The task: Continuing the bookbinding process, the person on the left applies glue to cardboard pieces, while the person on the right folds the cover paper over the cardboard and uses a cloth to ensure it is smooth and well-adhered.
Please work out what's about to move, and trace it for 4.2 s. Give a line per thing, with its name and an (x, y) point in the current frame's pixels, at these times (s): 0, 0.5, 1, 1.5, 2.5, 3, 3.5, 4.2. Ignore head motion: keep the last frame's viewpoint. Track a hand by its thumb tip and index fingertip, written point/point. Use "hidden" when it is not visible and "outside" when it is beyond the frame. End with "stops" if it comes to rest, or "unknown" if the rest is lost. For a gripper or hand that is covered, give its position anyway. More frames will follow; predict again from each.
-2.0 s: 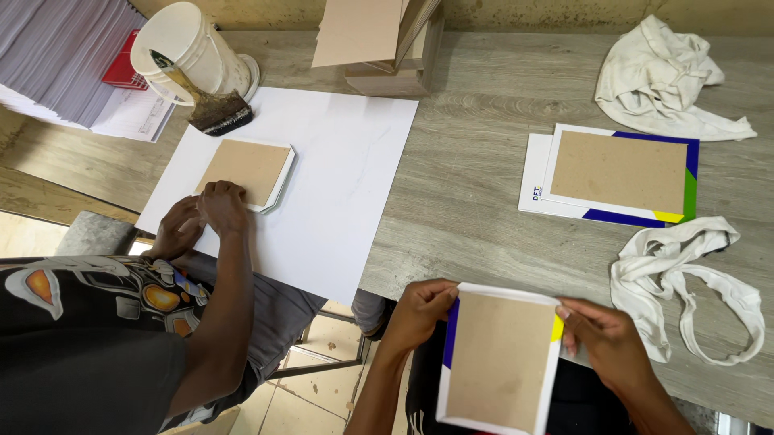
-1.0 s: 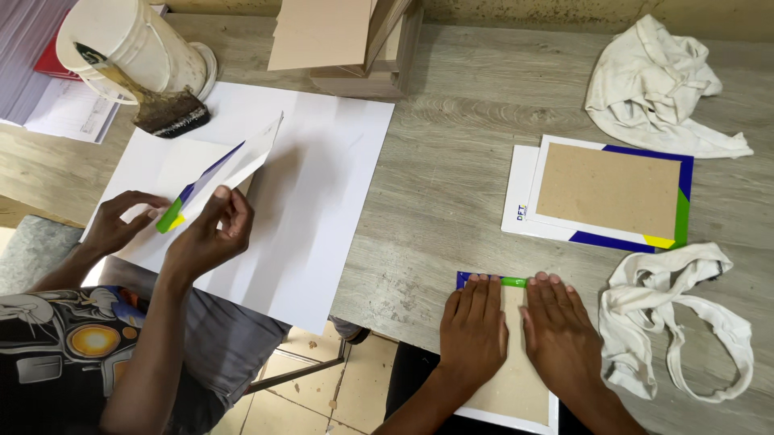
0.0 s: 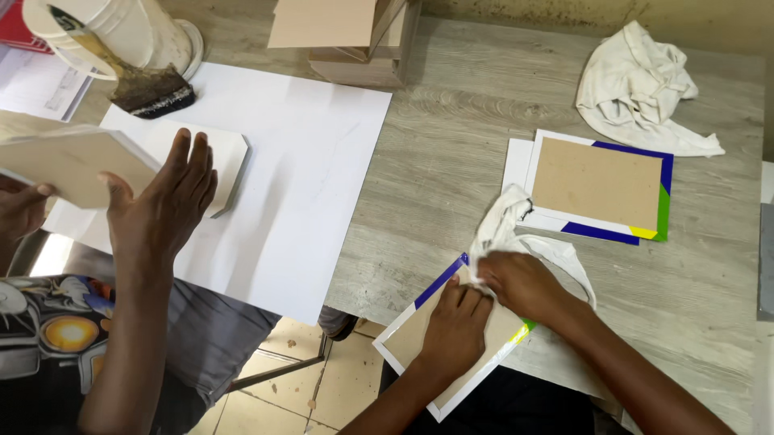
paper-wrapped cardboard cover: (450, 338) (453, 339) (458, 343) (455, 334) (457, 362) (485, 395) (465, 364) (537, 343)
torn white cloth strip: (526, 248) (510, 241) (625, 341) (711, 343) stops
left hand: (470, 321)/(490, 298) (472, 311)/(488, 305) (468, 320)/(478, 305) (381, 340)/(395, 329) (356, 325)/(381, 327) (387, 338)/(404, 323) (371, 327)/(395, 319) (489, 403)/(493, 358)
right hand: (485, 276)/(492, 285) (460, 250)/(467, 255) (617, 363)/(632, 373) (599, 330)/(599, 302) (536, 347)/(510, 369) (545, 332)/(521, 356) (540, 386)/(547, 418) (612, 383)/(587, 379)

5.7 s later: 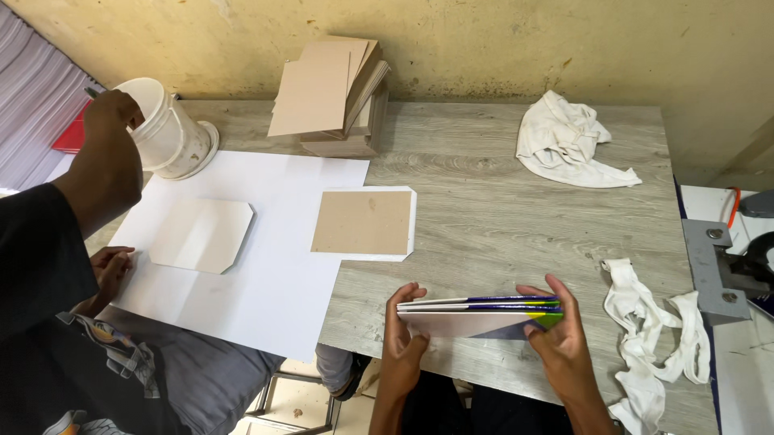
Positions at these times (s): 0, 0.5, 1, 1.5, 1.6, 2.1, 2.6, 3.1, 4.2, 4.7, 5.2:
stack of finished printed covers: (480, 314) (484, 321) (496, 338) (487, 348) (487, 346) (486, 338) (486, 349) (514, 303) (531, 224) stops
left hand: (423, 340)/(413, 287) (435, 326)/(427, 319) (449, 334)/(431, 336) (428, 337)/(424, 351) (426, 335)/(422, 350) (412, 344)/(426, 340) (409, 321)/(411, 353) (436, 302)/(455, 317) (403, 263)/(399, 240) (403, 260)/(399, 249) (406, 252)/(401, 247)
right hand: (525, 329)/(546, 277) (528, 326)/(529, 312) (532, 339)/(546, 329) (518, 350)/(532, 346) (521, 355)/(532, 343) (545, 340)/(533, 336) (541, 323)/(529, 323) (577, 279)/(556, 291) (442, 238)/(429, 246) (436, 230)/(424, 238) (428, 219)/(425, 228)

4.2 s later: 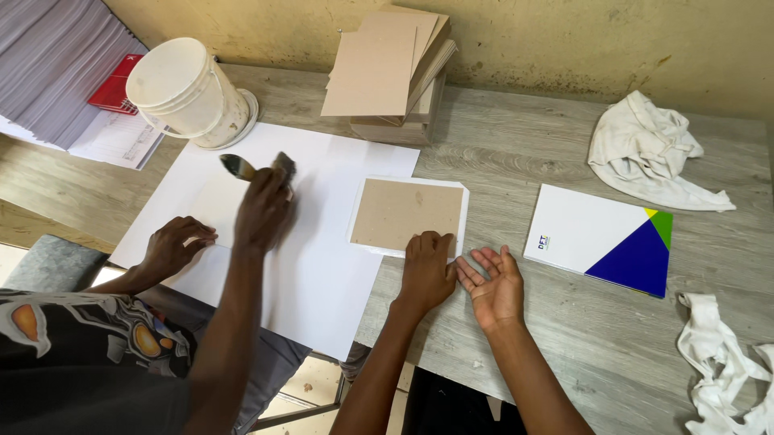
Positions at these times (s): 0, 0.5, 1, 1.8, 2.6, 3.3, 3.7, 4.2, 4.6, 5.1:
cardboard cover with white paper flaps: (408, 217) (408, 217) (408, 217) (408, 217) (408, 217) (403, 217) (436, 259) (527, 392) (532, 375) (537, 364)
left hand: (451, 265)/(450, 240) (451, 262)/(448, 249) (457, 254)/(452, 248) (456, 257)/(450, 241) (458, 267)/(451, 270) (451, 258)/(445, 256) (476, 316)/(471, 311) (495, 359)/(491, 327) (497, 322)/(501, 320) (499, 307)/(505, 302)
right hand: (504, 247)/(486, 252) (499, 237)/(480, 243) (491, 223)/(481, 231) (495, 246)/(490, 244) (495, 260)/(487, 257) (495, 272)/(489, 267) (495, 250)/(487, 251) (593, 377)/(602, 336) (566, 370)/(572, 331) (574, 347)/(574, 319)

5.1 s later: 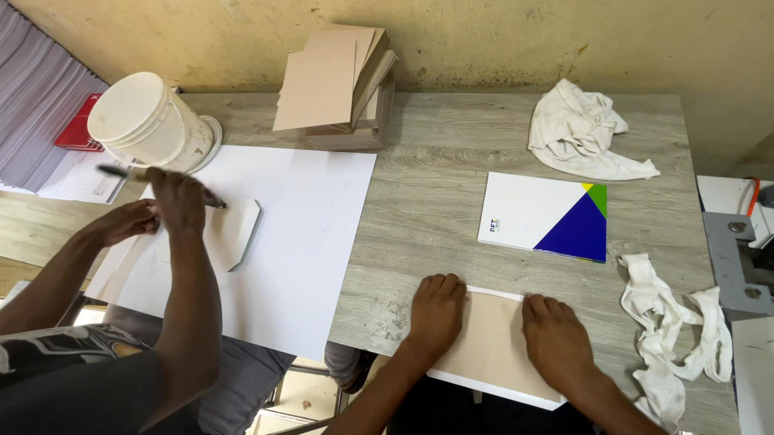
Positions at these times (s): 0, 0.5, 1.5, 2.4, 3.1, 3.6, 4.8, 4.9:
cardboard cover with white paper flaps: (497, 344) (496, 341) (483, 350) (482, 350) (482, 347) (480, 340) (491, 356) (485, 354)
torn white cloth strip: (668, 335) (668, 335) (579, 294) (579, 293) (550, 285) (518, 270) (651, 303) (670, 305)
left hand: (455, 295)/(460, 290) (521, 322)/(522, 290) (500, 343)/(504, 320) (508, 341)/(488, 310) (497, 338)/(471, 299) (490, 328)/(461, 302) (444, 343)/(439, 326) (419, 368)/(402, 357)
right hand: (530, 325)/(528, 298) (619, 386)/(640, 354) (519, 317)/(514, 320) (501, 317)/(494, 322) (493, 306)/(486, 312) (475, 291)/(466, 301) (609, 333)/(602, 326) (611, 308)/(613, 292)

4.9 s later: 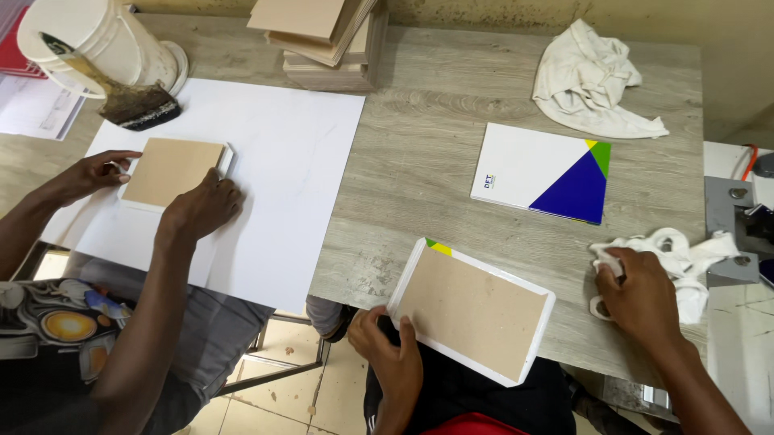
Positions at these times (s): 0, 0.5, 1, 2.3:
cardboard cover with white paper flaps: (470, 311) (455, 313) (494, 316) (468, 302)
torn white cloth strip: (663, 268) (661, 278) (661, 278) (565, 243)
left hand: (402, 322)/(385, 310) (423, 320)/(422, 303) (450, 287)/(454, 268) (498, 298)/(509, 280)
right hand: (602, 269)/(605, 252) (498, 335)/(518, 343) (508, 297)/(500, 260) (503, 266)/(497, 273)

